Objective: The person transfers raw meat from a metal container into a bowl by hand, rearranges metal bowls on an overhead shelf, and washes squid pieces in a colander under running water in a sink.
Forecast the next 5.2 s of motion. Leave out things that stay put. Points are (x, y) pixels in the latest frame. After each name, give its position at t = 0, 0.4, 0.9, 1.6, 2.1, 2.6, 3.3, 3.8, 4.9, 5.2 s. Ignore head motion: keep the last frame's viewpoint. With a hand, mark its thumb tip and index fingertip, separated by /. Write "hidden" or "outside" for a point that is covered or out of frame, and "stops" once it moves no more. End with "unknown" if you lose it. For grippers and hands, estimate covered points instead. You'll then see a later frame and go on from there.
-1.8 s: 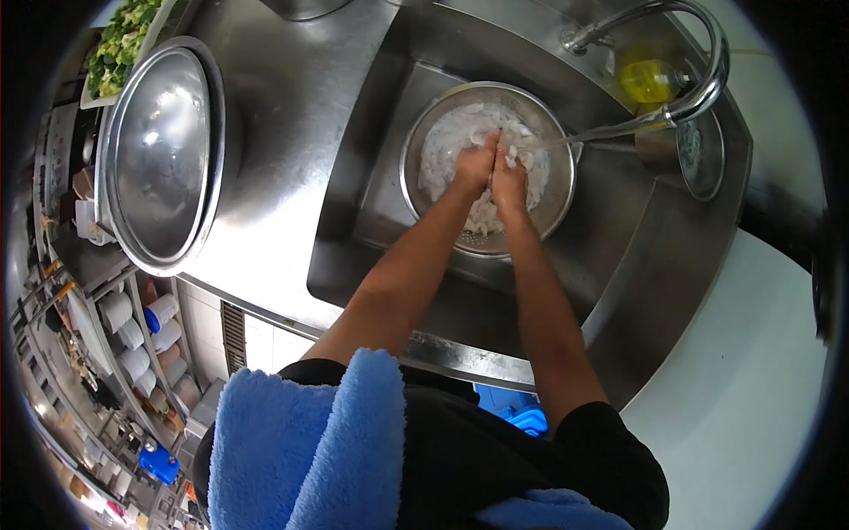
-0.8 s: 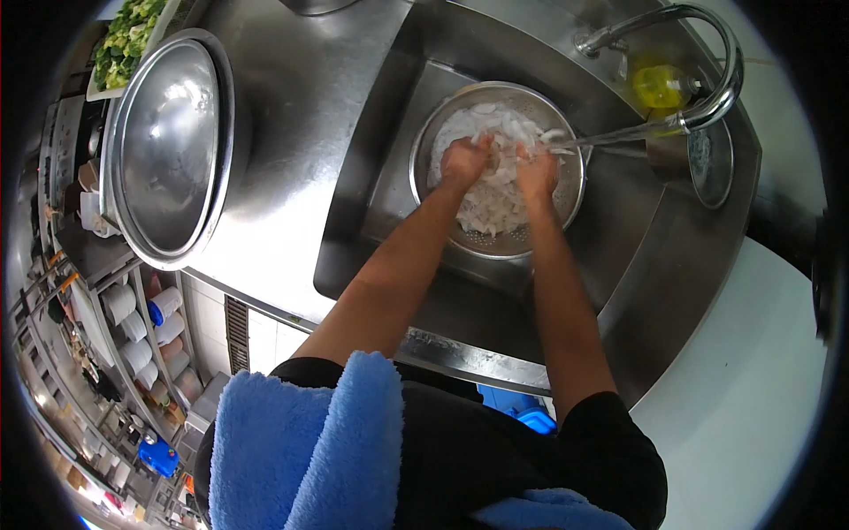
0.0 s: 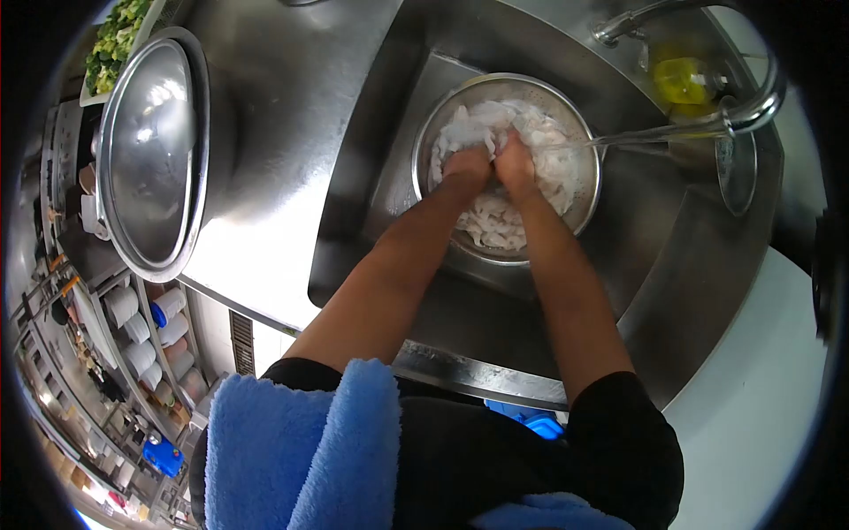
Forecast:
left hand: (492, 155)/(480, 156) (511, 136)/(495, 142) (506, 138)/(488, 141) (495, 168)/(490, 155) (497, 163)/(493, 121) (498, 147)/(493, 124) (532, 142)/(535, 149) (537, 146)/(537, 146) (524, 130)/(538, 132) (530, 142)/(531, 137)
right hand: (494, 143)/(505, 134) (517, 137)/(512, 143) (532, 158)/(532, 140) (502, 155)/(512, 148) (521, 158)/(533, 133) (506, 144)/(512, 130) (538, 160)/(547, 137) (542, 160)/(543, 144) (547, 168)/(547, 149) (547, 157)/(549, 138)

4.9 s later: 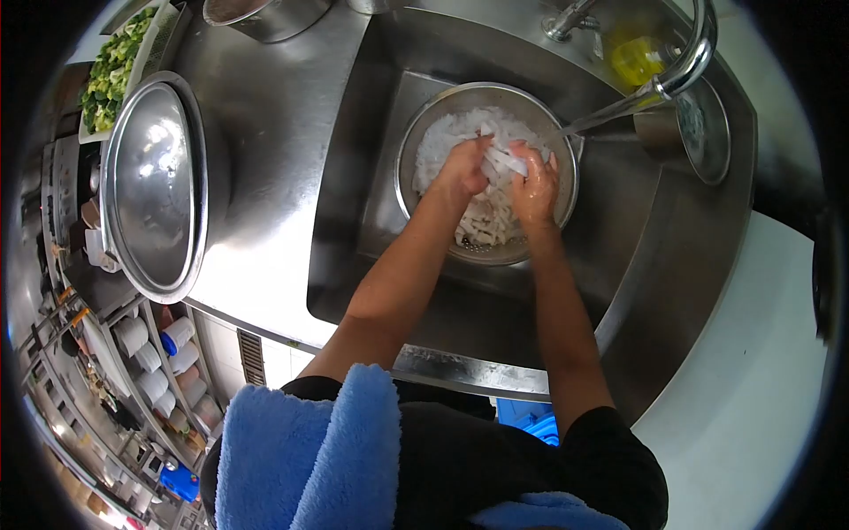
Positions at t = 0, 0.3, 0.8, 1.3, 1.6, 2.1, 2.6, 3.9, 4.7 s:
left hand: (494, 134)/(508, 134) (501, 145)/(503, 141) (504, 147)/(499, 141) (479, 143)/(457, 145) (484, 155)/(468, 165) (482, 137)/(473, 162) (501, 143)/(469, 135) (478, 137)/(475, 156) (497, 134)/(497, 143)
right hand: (519, 168)/(516, 149) (520, 157)/(518, 139) (517, 150)/(510, 142) (515, 161)/(529, 152) (481, 156)/(488, 159) (494, 145)/(494, 156) (488, 152)/(498, 136) (507, 143)/(513, 156) (505, 139)/(515, 146)

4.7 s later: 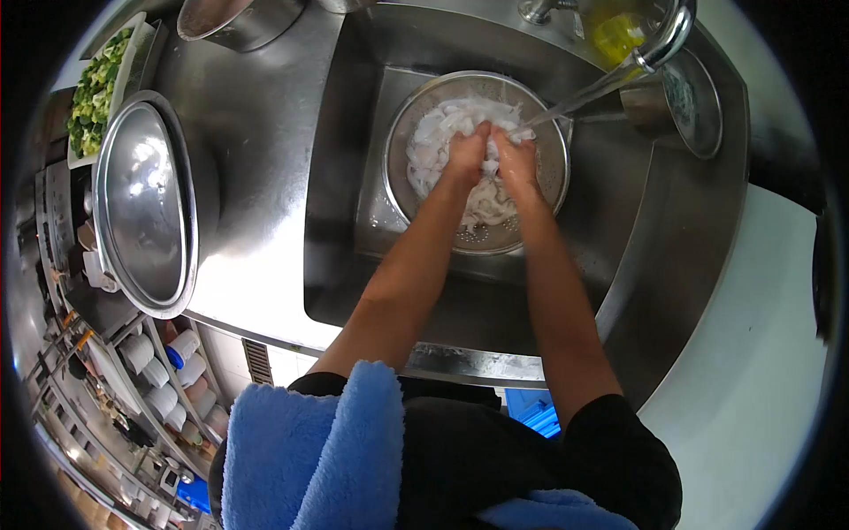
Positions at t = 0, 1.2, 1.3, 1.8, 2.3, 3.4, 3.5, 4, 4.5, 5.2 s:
white squid pieces: (478, 154) (474, 153) (473, 150) (470, 153) (456, 158) (468, 154) (470, 153) (470, 155) (472, 154) (468, 162)
left hand: (483, 122)/(484, 131) (480, 124)/(471, 127) (489, 120)/(480, 124) (477, 121)/(473, 146) (465, 132)/(486, 147) (455, 122)/(473, 144) (460, 123)/(479, 145) (484, 133)/(480, 141) (456, 105)/(468, 139) (454, 129)/(434, 136)
right hand: (492, 126)/(502, 133) (487, 122)/(480, 129) (491, 119)/(483, 131) (478, 118)/(479, 131) (463, 137)/(467, 131) (471, 153)/(467, 147) (472, 147)/(471, 144) (488, 120)/(485, 131) (480, 132)/(478, 135) (461, 143)/(460, 126)

